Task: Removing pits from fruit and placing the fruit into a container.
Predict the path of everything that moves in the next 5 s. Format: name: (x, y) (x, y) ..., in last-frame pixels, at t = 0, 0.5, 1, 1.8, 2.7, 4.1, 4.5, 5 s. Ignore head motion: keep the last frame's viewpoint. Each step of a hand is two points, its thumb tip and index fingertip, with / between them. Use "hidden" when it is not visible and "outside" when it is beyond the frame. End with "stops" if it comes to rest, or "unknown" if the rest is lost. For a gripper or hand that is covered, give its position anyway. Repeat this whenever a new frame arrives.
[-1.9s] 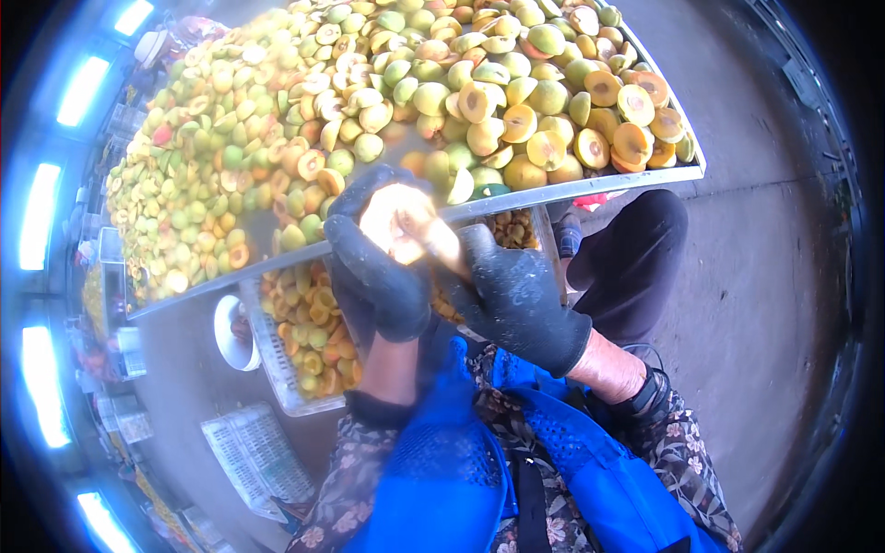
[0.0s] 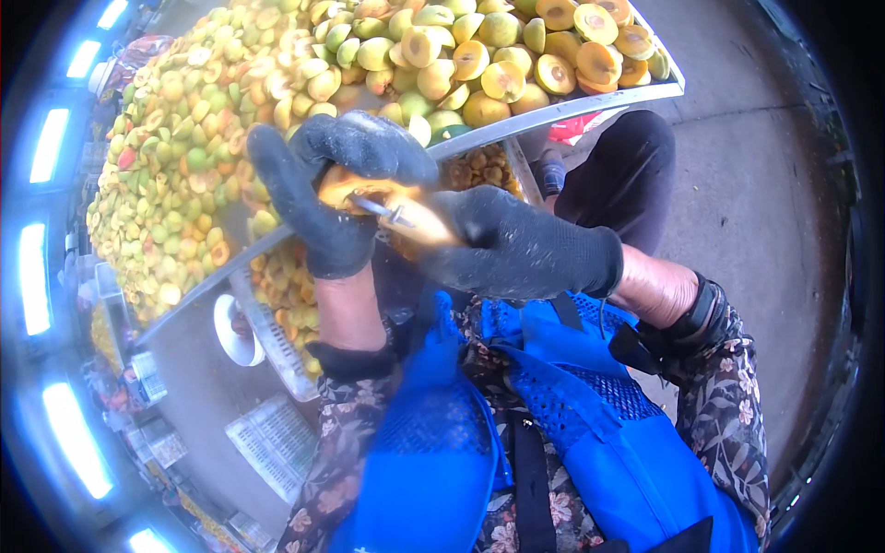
wooden-handled pitting tool: (412, 221) (444, 219) (441, 207) (506, 214) (392, 208) (450, 210) (504, 233) (512, 231)
yellow peach half: (362, 191) (348, 160) (312, 246) hidden hidden hidden hidden hidden
yellow peach half: (254, 145) (254, 145) (254, 145) (262, 122) (342, 189) (358, 174) (306, 275) hidden
left hand: (250, 143)/(365, 166) (276, 157)/(323, 123) (297, 236)/(295, 220) (274, 117)/(268, 108) (314, 169)/(339, 144) (282, 168)/(346, 123) (293, 261)/(294, 243) (259, 156)/(241, 143)
right hand: (436, 272)/(437, 250) (473, 249)/(466, 241) (453, 234)/(460, 215) (509, 235)/(516, 223) (420, 248)/(395, 199) (459, 240)/(450, 239) (519, 248)/(498, 226) (521, 246)/(529, 239)

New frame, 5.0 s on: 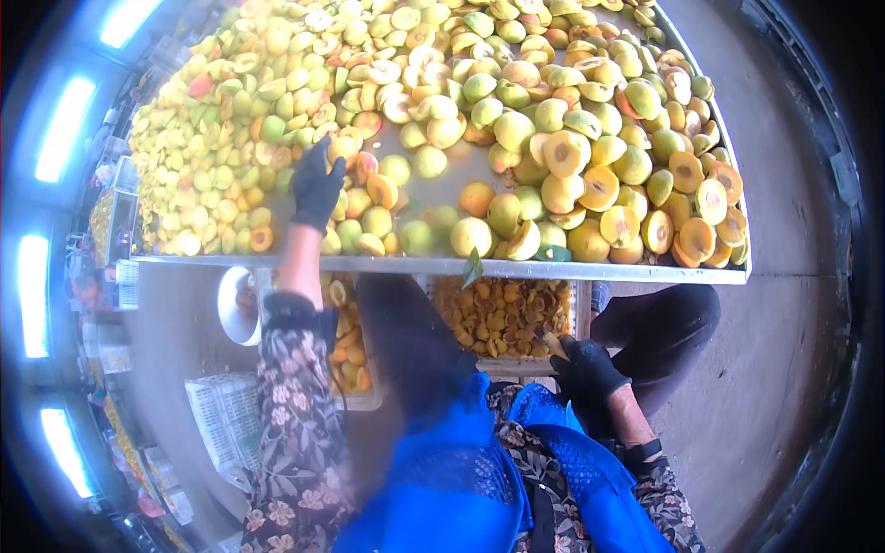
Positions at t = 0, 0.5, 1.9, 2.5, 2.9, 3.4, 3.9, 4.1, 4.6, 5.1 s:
wooden-handled pitting tool: (553, 343) (543, 329) (515, 342) (505, 346) (502, 357) (547, 327) (546, 339) (550, 341) (552, 334) (547, 315)
red-blushed peach half: (342, 149) (345, 178) (504, 336) (509, 347) (501, 357) (465, 289) (329, 322) hidden hidden hidden
left hand: (342, 165)/(329, 143) (348, 173)/(339, 147) (494, 277)/(531, 287) (472, 291)/(505, 262) (417, 288)/(509, 265) (399, 249)/(457, 232) (323, 307)/(325, 285) (272, 296)/(262, 285) (456, 148)/(453, 116) (371, 159)/(402, 150)
right hand: (557, 360)/(564, 355) (545, 349)/(553, 334) (516, 375)/(530, 356) (509, 384)/(516, 360) (504, 397)/(513, 379) (539, 353)/(522, 348) (552, 355)/(562, 345) (549, 356)/(559, 348) (549, 346)/(558, 335) (543, 335)/(558, 324)

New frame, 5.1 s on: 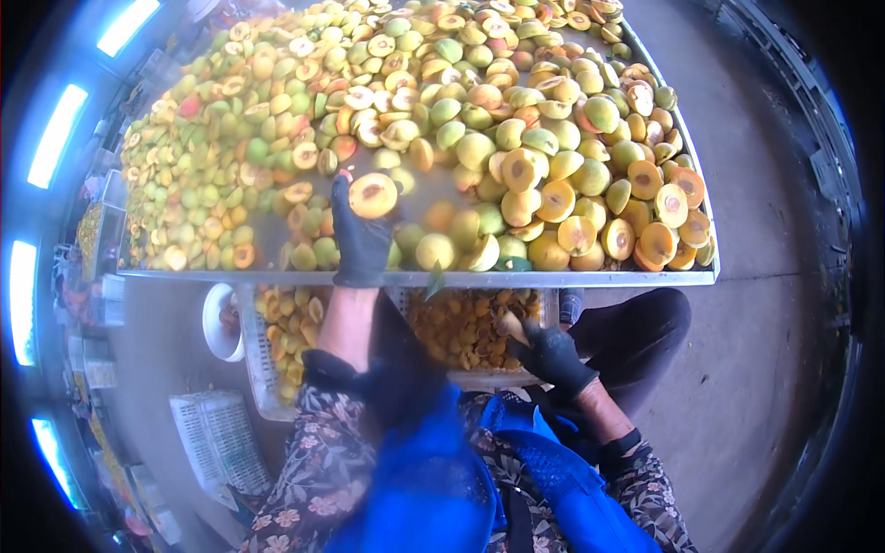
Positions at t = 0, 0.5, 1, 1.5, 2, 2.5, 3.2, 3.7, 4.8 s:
wooden-handled pitting tool: (513, 326) (434, 311) (440, 321) (423, 318) (432, 337) (466, 292) (425, 337) (444, 329) (459, 310)
yellow peach half: (372, 195) (402, 296) (408, 296) (390, 290) (389, 302) (430, 307) (400, 310) (415, 305) (430, 288)
left hand: (343, 181)/(372, 172) (359, 267)/(410, 250) (386, 277)/(410, 250) (315, 304)/(379, 237) (321, 292)/(373, 237) (406, 273)/(423, 249) (352, 295)/(396, 252) (325, 256)/(435, 257) (375, 240)/(436, 235)
right hand: (510, 345)/(524, 334) (450, 350)/(442, 305) (442, 365)/(424, 303) (427, 355)/(418, 318) (433, 370)/(429, 320) (455, 331)/(459, 273) (433, 375)/(415, 315) (446, 361)/(438, 330) (467, 338)/(468, 307)

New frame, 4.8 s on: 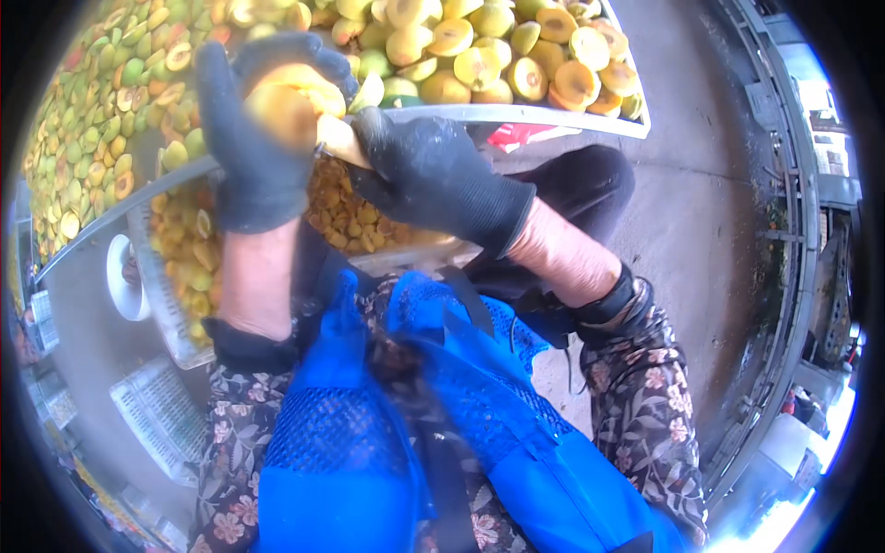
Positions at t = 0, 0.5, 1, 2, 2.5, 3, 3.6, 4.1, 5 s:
wooden-handled pitting tool: (339, 140) (328, 148) (352, 165) (436, 175) (441, 211) (445, 208) (394, 43) (331, 148) (333, 197)
yellow peach half: (295, 104) (305, 107) (299, 111) (258, 195) hidden hidden hidden hidden hidden
yellow peach half: hidden hidden hidden hidden hidden hidden (345, 95) (297, 130) (286, 161)
left hand: (226, 52)/(301, 39) (200, 36)/(311, 45) (231, 89)/(288, 73) (233, 188)/(250, 170) (161, 171)/(142, 167) (322, 35)/(318, 15) (321, 106)/(342, 75) (240, 109)/(303, 78) (208, 114)/(292, 95)
right hand: (352, 175)/(350, 135) (344, 185)/(327, 145) (356, 198)/(340, 162) (431, 194)/(428, 163) (437, 226)/(440, 220) (442, 228)/(447, 223) (364, 81)/(371, 67) (349, 185)/(316, 122) (336, 235)/(348, 222)

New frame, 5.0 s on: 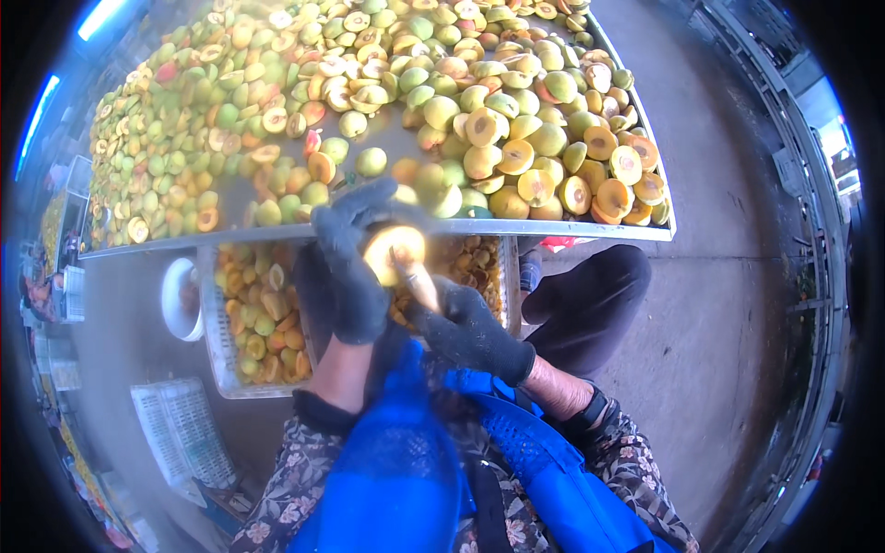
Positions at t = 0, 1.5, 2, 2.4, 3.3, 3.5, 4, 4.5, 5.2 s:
wooden-handled pitting tool: (418, 283) (391, 298) (480, 309) (476, 315) (503, 276) (459, 237) (412, 248) (427, 223) (419, 249)
yellow peach half: (394, 253) (356, 270) (276, 344) hidden hidden hidden hidden hidden hidden
pale yellow peach half: hidden hidden hidden hidden (385, 141) (373, 180) (381, 209) (402, 182) (395, 213)
left hand: (337, 200)/(400, 199) (309, 236)/(343, 219) (240, 345)/(251, 327) (280, 234)/(262, 216) (370, 132)/(388, 117) (391, 173)/(369, 138) (354, 188)/(376, 154) (370, 155)/(391, 134) (340, 169)/(406, 166)
right hand: (417, 314)/(427, 305) (400, 327)/(401, 309) (478, 324)/(483, 311) (478, 330)/(480, 318) (499, 306)/(503, 281) (455, 269)/(462, 222) (408, 293)/(404, 221) (420, 268)/(419, 229) (415, 294)/(425, 237)

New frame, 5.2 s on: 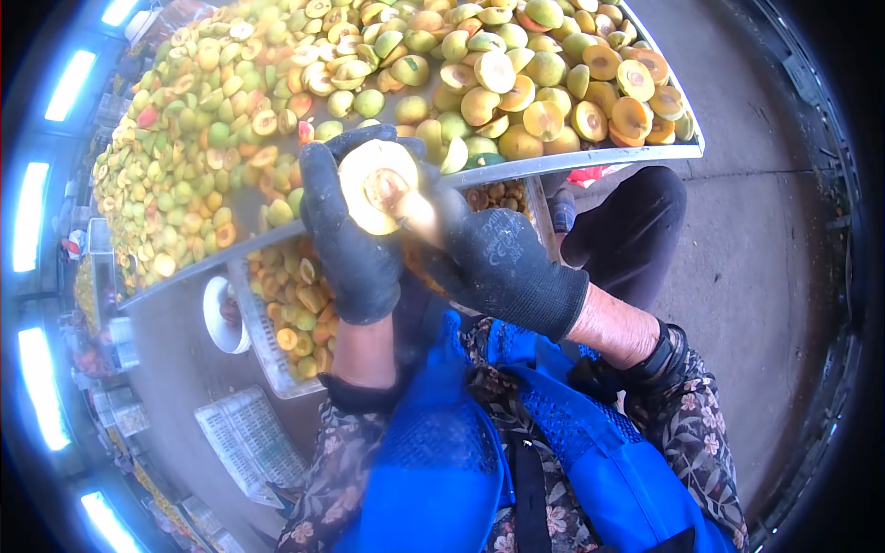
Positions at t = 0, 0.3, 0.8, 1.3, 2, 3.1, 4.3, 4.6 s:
wooden-handled pitting tool: (418, 216) (428, 208) (439, 223) (441, 242) (439, 234) (527, 249) (477, 140) (464, 183)
pale yellow peach half: (378, 185) (404, 192) (412, 189) (418, 212) (403, 185) hidden hidden hidden
yellow peach half: hidden hidden hidden hidden hidden hidden (443, 168) (411, 176)
left hand: (307, 157)/(378, 133) (374, 141)/(411, 153) (339, 141)/(424, 141) (348, 150)/(425, 151) (337, 159)/(397, 135) (273, 289)/(263, 275) (449, 152)/(448, 129) (402, 155)/(403, 129)
right hand: (424, 263)/(420, 201) (460, 238)/(424, 194) (449, 257)/(445, 235) (450, 282)/(449, 264) (449, 265)/(457, 239) (527, 267)/(529, 250) (462, 175)/(481, 152) (461, 217)/(460, 159)

